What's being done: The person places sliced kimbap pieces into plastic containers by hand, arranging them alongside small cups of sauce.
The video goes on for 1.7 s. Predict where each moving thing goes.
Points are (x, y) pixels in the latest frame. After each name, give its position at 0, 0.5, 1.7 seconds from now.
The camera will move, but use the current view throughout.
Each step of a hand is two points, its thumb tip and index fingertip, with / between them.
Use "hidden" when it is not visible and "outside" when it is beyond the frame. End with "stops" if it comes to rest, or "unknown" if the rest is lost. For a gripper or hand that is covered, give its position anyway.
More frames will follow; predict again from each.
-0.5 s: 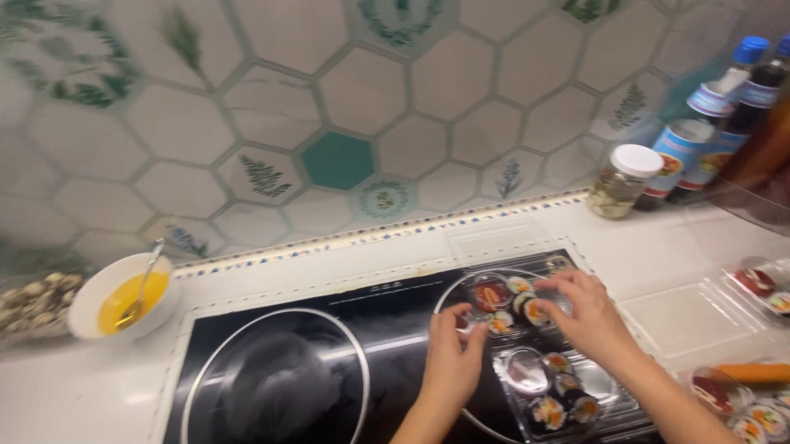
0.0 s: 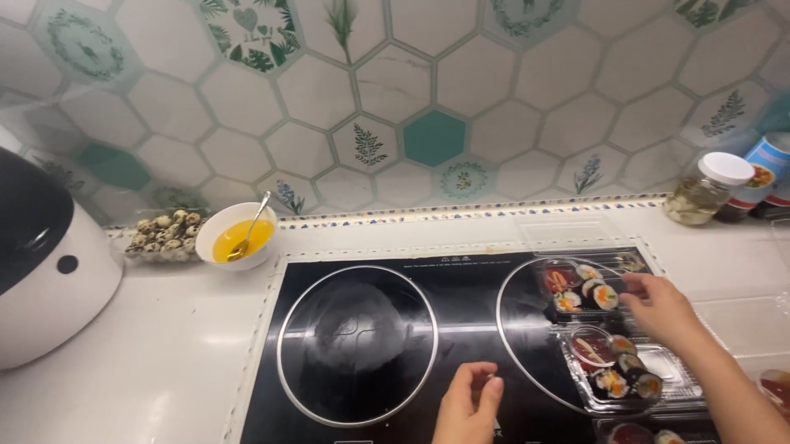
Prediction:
left hand: (498, 381)/(498, 370) (571, 317)/(545, 294) (538, 300)/(551, 298)
right hand: (622, 295)/(623, 279) (617, 289)/(606, 286) (585, 290)/(579, 289)

